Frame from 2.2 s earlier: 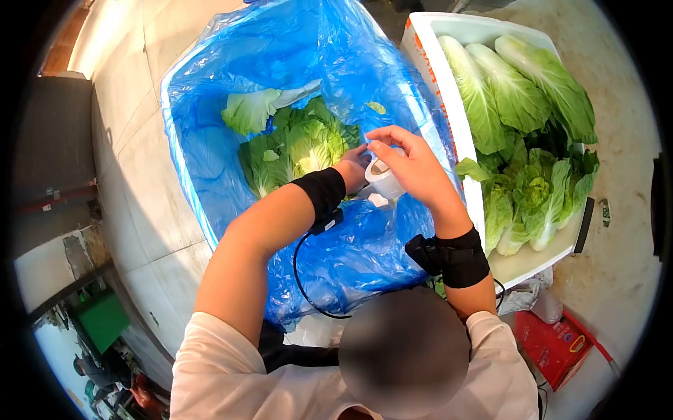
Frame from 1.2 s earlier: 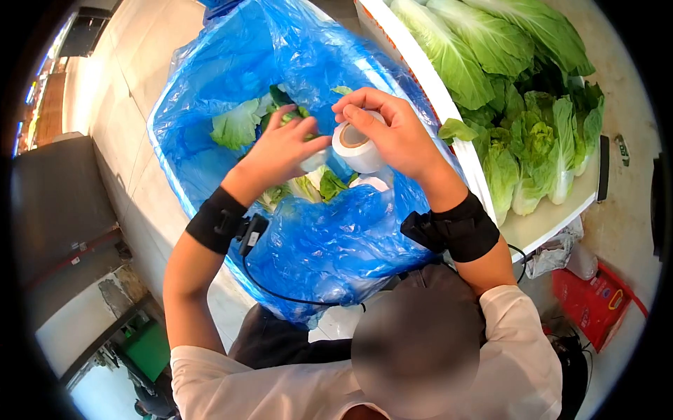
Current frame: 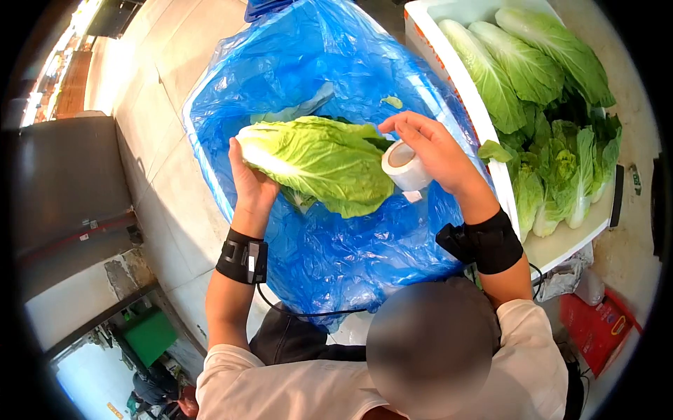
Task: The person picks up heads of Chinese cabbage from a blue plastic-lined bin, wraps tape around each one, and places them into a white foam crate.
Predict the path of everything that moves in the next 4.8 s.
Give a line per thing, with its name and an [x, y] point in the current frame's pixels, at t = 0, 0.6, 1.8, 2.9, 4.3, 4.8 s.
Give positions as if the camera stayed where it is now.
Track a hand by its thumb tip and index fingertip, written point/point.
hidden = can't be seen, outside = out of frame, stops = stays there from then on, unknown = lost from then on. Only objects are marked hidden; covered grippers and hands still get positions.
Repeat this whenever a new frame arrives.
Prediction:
white tape roll: [407, 166] [405, 207] [382, 175] [372, 146] [526, 374] hidden
head of Chinese cabbage: [316, 162] [292, 184] [307, 177] [276, 138] [204, 333] [273, 320]
outer cabbage leaf: hidden hidden [348, 178] [342, 152] [479, 382] [536, 392]
left hand: [228, 133]/[260, 120] [205, 144]/[248, 116] [256, 127]/[297, 118] [306, 157]/[317, 115] [88, 327]/[78, 185] [135, 294]/[137, 249]
right hand: [395, 123]/[382, 129] [373, 185]/[356, 174] [345, 163]/[346, 157] [358, 153]/[353, 132] [492, 380]/[524, 342] [538, 390]/[556, 367]

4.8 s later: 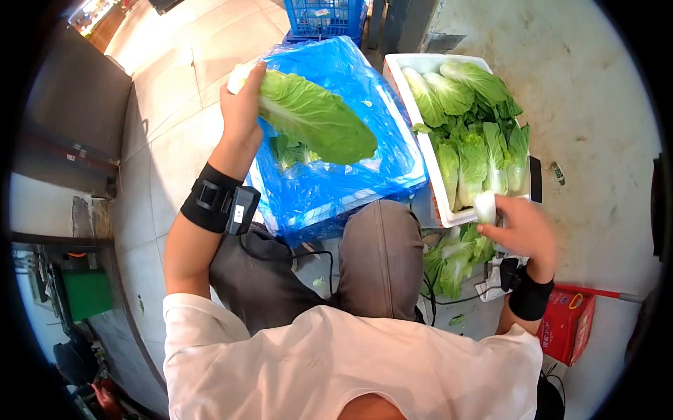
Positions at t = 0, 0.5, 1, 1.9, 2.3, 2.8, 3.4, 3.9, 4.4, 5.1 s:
white tape roll: hidden hidden hidden [350, 134] [349, 112] [341, 135] [356, 105] [383, 77] [381, 70] [384, 69]
head of Chinese cabbage: [305, 113] [319, 103] [302, 97] [295, 133] [300, 134] [301, 141] [296, 138] [364, 137] stops
outer cabbage leaf: [480, 226] [457, 257] hidden hidden hidden hidden hidden hidden hidden hidden
left hand: [264, 64]/[258, 66] [261, 75]/[269, 85] [259, 78]/[262, 90] [271, 90]/[272, 87] [250, 81]/[283, 78] [309, 114]/[286, 87] [315, 120]/[306, 86] [363, 167]/[375, 93] stops
right hand: [482, 225]/[486, 207] [455, 193]/[462, 169] [299, 134]/[306, 77] [322, 94]/[329, 99] [346, 73]/[326, 93] [319, 108]/[313, 105] [356, 71]/[346, 84] [382, 65]/[388, 72] [372, 69]/[386, 70] [376, 66]/[390, 67]

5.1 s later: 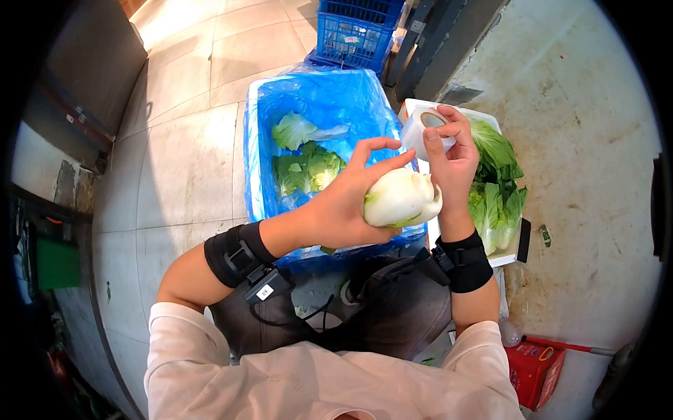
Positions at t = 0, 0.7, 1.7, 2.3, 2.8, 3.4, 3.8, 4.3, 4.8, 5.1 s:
white tape roll: [428, 132] [417, 133] [383, 140] [378, 157] [373, 159] [375, 161] [371, 162] [371, 165] [367, 174] [367, 171]
head of Chinese cabbage: [401, 198] [398, 193] [388, 198] [385, 205] [381, 204] [380, 205] [378, 205] [377, 208] [372, 216] [372, 212]
left hand: [391, 229]/[416, 154] [393, 227]/[416, 144] [377, 225]/[403, 161] [370, 227]/[394, 182] [367, 224]/[390, 182] [367, 227]/[392, 182] [362, 226]/[387, 184] [362, 227]/[384, 189] [353, 233]/[377, 198] [355, 230]/[376, 195]
right hand: [422, 128]/[434, 132] [418, 136]/[429, 130] [405, 143]/[399, 127] [397, 163]/[396, 156] [389, 159]/[391, 153] [396, 162]/[392, 154] [389, 163]/[388, 157] [385, 166]/[381, 157] [385, 178]/[379, 173] [383, 173]/[379, 168]

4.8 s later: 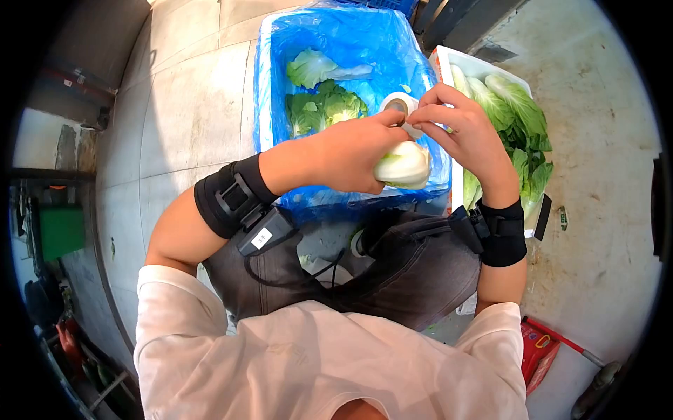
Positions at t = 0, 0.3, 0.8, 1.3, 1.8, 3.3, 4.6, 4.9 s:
white tape roll: [402, 114] [402, 110] [402, 112] [396, 124] [391, 119] [403, 89] [418, 70] [430, 79]
head of Chinese cabbage: [403, 165] [403, 160] [404, 160] [395, 172] [395, 166] [403, 138] [386, 133] [377, 137]
left hand: [379, 182]/[410, 144] [381, 179]/[409, 141] [383, 181]/[409, 142] [363, 184]/[393, 150] [367, 178]/[390, 145] [388, 161]/[417, 117] [408, 145]/[411, 90] [401, 105]/[401, 74]
right hand: [423, 122]/[417, 114] [421, 115]/[417, 108] [424, 110]/[418, 102] [419, 126]/[404, 121] [414, 120]/[405, 113] [430, 108]/[421, 85] [427, 80]/[424, 80] [438, 78]/[436, 79]

